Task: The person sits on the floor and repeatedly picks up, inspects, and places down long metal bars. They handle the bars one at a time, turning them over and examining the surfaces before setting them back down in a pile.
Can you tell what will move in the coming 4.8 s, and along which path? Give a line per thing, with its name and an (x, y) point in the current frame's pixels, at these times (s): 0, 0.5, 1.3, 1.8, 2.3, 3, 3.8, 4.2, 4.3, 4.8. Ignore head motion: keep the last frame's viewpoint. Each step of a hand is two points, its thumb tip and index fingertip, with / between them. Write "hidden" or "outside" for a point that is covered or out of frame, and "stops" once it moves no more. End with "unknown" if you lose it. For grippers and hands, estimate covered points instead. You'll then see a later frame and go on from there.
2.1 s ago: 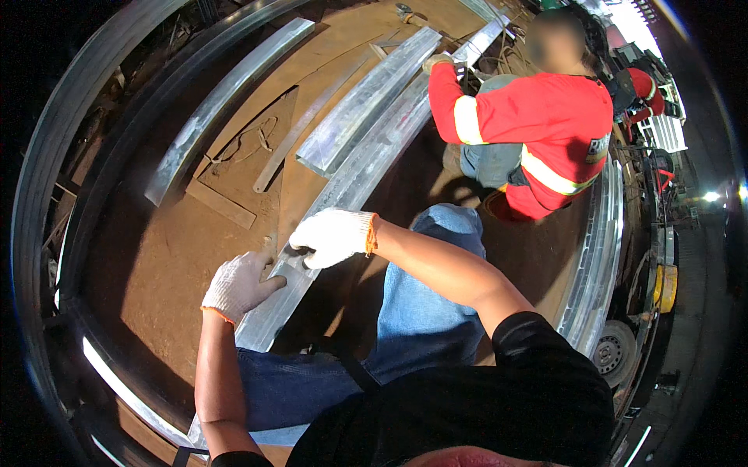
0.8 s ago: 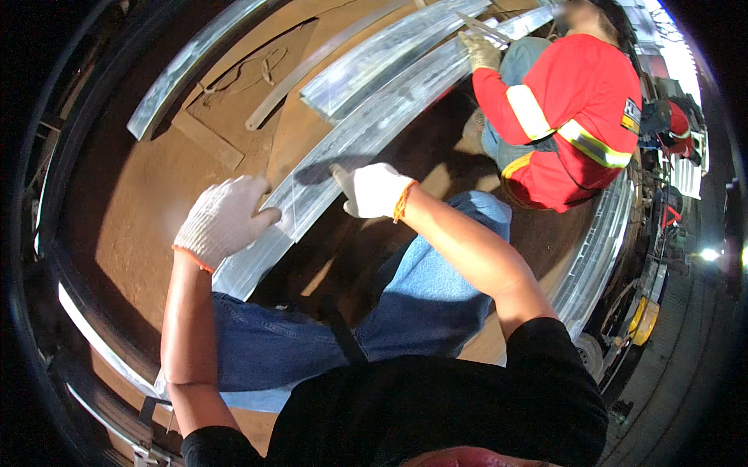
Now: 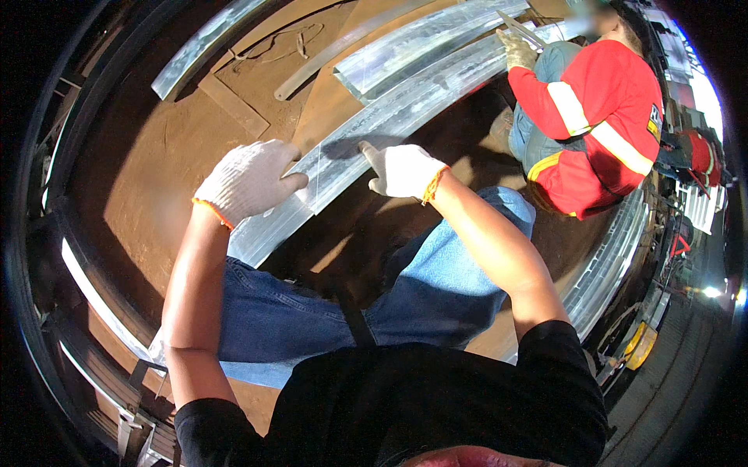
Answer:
shiny rectangular metal bar with scribed line: (397, 111) (406, 107) (408, 106) (409, 105) (416, 99) (407, 116) (409, 113) (420, 106) stops
left hand: (298, 181)/(289, 162) (298, 177)/(289, 161) (300, 178)/(289, 160) (342, 175)/(318, 138) (340, 173)/(313, 143) (359, 195)/(339, 154) (292, 192)/(279, 185) (301, 185)/(288, 176) stops
right hand: (375, 183)/(368, 143) (372, 182)/(367, 143) (370, 183)/(365, 145) (369, 174)/(371, 147) (364, 155)/(386, 146) (384, 155)/(393, 152) (385, 146)/(395, 142) stops

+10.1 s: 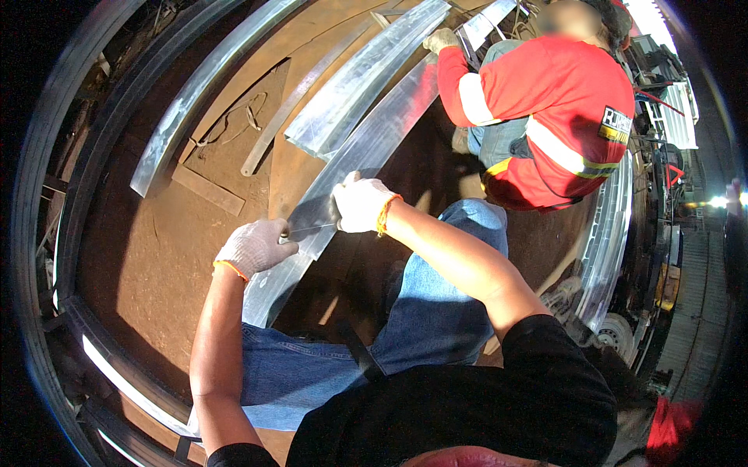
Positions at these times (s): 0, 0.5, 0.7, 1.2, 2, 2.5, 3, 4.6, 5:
shiny rectangular metal bar with scribed line: (370, 140) (371, 142) (370, 143) (370, 144) (369, 142) (367, 140) (366, 139) (360, 151) (360, 151)
mottled galvanized rectangular metal bar: (199, 81) (199, 81) (199, 81) (199, 81) (199, 81) (199, 81) (199, 81) (199, 81) (190, 94)
right hand: (344, 222)/(347, 195) (343, 222)/(347, 194) (342, 222)/(347, 195) (342, 223)/(346, 195) (340, 227)/(345, 193) (338, 229)/(344, 194) (340, 220)/(346, 194) (335, 236)/(337, 196) (403, 271)/(394, 233)

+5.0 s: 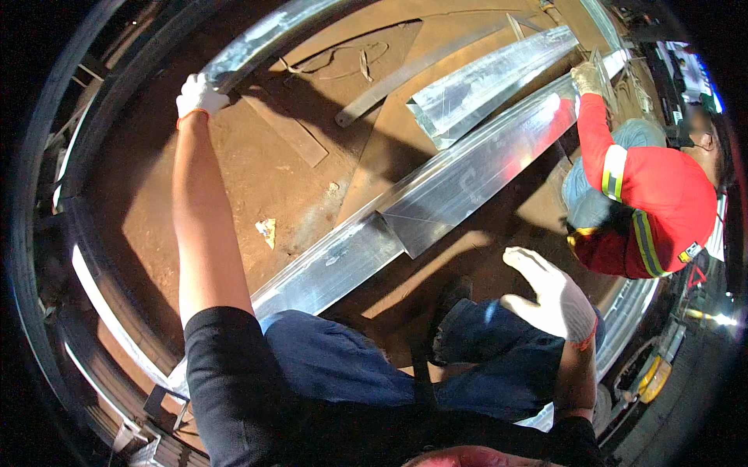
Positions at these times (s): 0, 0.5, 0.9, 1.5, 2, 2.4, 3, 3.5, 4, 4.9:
mottled galvanized rectangular metal bar: (292, 14) (313, 7) (323, 23) (225, 112) (262, 80) (446, 82) (488, 122) (541, 121) (550, 123) (533, 126)
left hand: (223, 101)/(207, 81) (249, 109)/(220, 91) (253, 114)/(260, 120) (179, 309)/(161, 279) (217, 339)/(166, 310) (243, 254)/(210, 198) (370, 243)/(345, 188) (386, 233)/(356, 166) (382, 251)/(375, 204) (399, 233)/(386, 220)
right hand: (507, 300)/(511, 258) (534, 296)/(535, 278) (500, 223)/(484, 196) (236, 60)/(251, 71) (242, 122)/(252, 108) (446, 72)/(437, 68) (486, 120)/(486, 123) (438, 160)/(451, 147) (419, 219)/(424, 195) (437, 228)/(446, 205)

